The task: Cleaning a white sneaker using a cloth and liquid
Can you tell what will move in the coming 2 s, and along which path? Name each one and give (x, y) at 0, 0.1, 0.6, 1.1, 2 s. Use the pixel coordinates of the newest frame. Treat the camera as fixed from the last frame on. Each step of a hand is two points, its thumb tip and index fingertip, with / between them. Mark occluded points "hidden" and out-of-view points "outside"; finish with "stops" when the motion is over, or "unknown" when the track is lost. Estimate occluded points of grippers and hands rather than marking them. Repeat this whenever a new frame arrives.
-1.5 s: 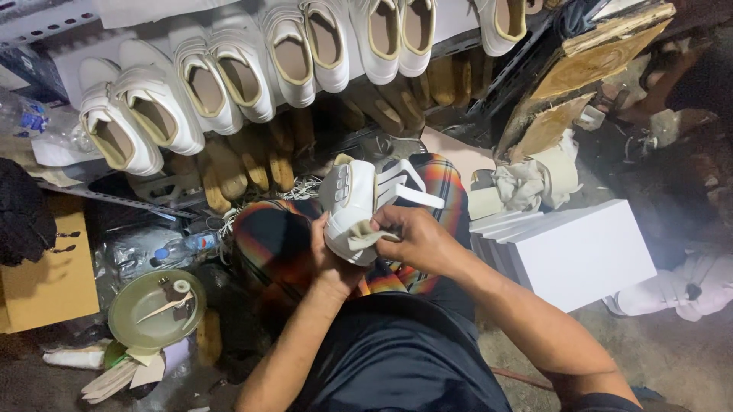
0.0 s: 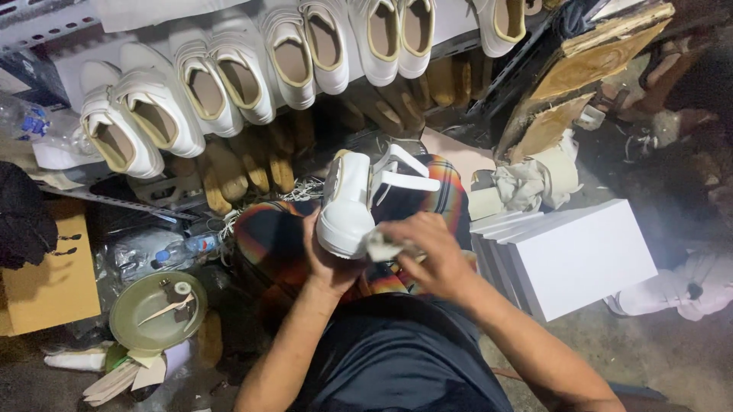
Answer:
white sneaker with velcro straps: (347, 206) (350, 207) (341, 206) (326, 192) (321, 189)
small beige cloth: (384, 245) (366, 253) (372, 253) (386, 239) (385, 231)
left hand: (317, 209)/(349, 199) (330, 208)/(349, 201) (315, 215)/(336, 204) (305, 207)/(332, 190) (300, 195)/(315, 184)
right hand: (393, 253)/(381, 231) (385, 256)/(365, 241) (389, 254)/(372, 246) (390, 247)/(380, 242) (387, 239)/(381, 229)

